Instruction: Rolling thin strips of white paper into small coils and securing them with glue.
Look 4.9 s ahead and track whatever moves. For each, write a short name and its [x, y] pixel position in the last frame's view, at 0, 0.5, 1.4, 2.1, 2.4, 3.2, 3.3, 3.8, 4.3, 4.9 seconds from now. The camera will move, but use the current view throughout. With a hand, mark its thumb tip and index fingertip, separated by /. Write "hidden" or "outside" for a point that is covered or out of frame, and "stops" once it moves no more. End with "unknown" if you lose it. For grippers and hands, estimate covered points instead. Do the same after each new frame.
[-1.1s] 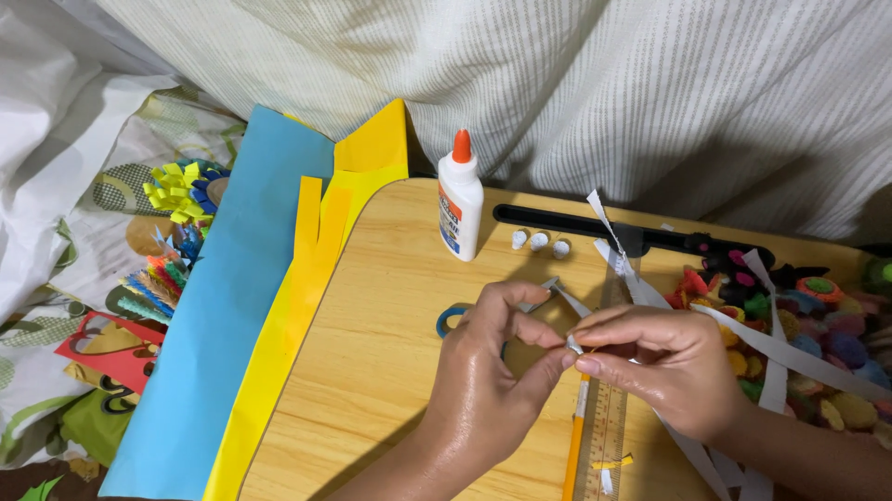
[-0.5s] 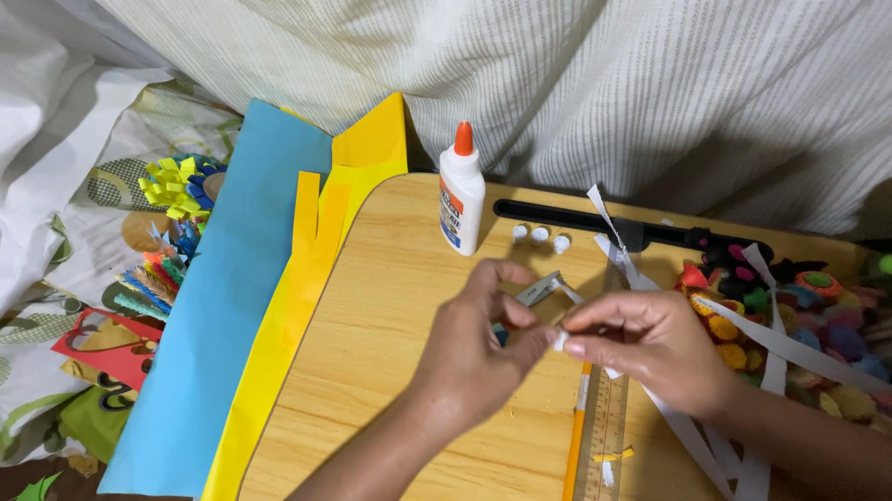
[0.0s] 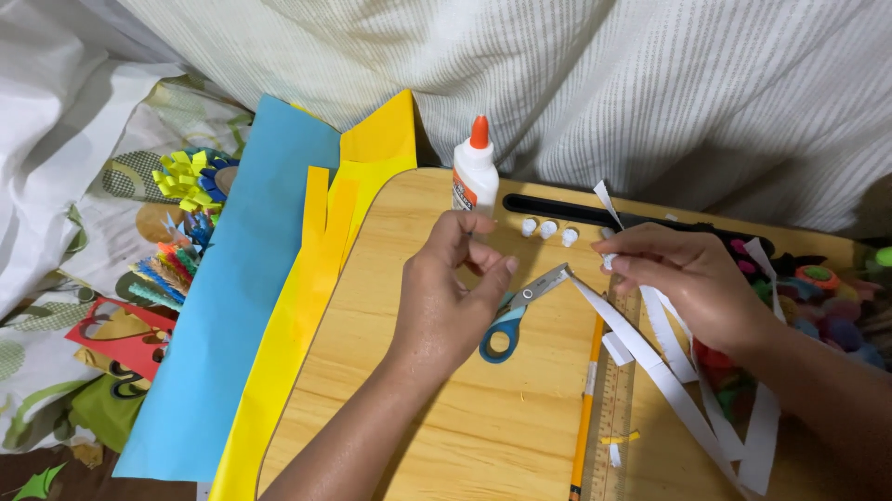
small white paper coil: [609, 262] [603, 236] [580, 226] [577, 219] stops
small white paper coil: [548, 228] [548, 228] [548, 228] [548, 228] [547, 229] [577, 291] [578, 295] [577, 295] [574, 278] [574, 285]
left hand: [511, 263]/[491, 234] [512, 274]/[505, 273] [506, 268]/[506, 271] [504, 268]/[506, 270] [505, 267]/[508, 269] [564, 303]/[562, 288] [563, 302]/[563, 293] [564, 306]/[564, 295] [566, 299]/[562, 277] [568, 298]/[563, 285]
right hand: [616, 267]/[601, 249] [621, 235]/[624, 226] [570, 230]/[570, 218] [569, 210]/[560, 199] [550, 240]/[531, 208] [580, 313]/[588, 295] [580, 319]/[589, 296] [581, 310]/[581, 302] [589, 284]/[578, 260] [595, 286]/[577, 264]

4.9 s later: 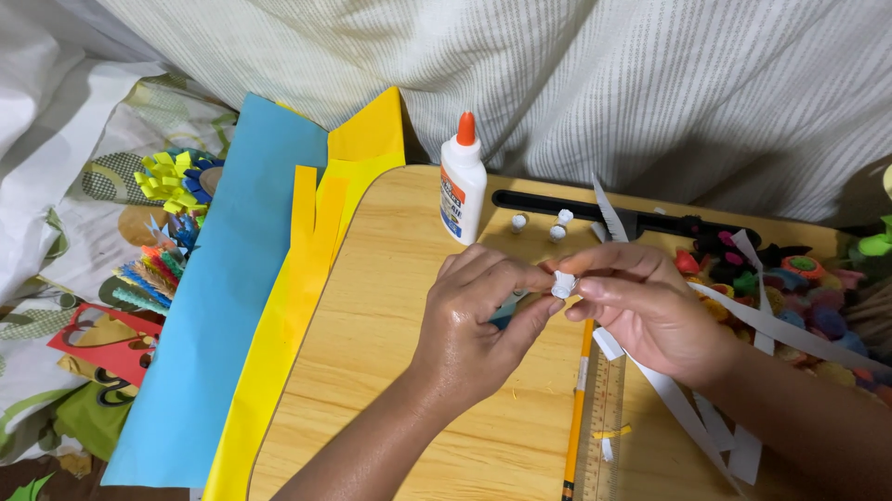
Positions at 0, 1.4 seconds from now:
small white paper coil: [563, 284] [541, 218]
left hand: [558, 297]/[553, 284] [509, 265]/[508, 255]
right hand: [585, 284]/[567, 262] [543, 231]/[538, 217]

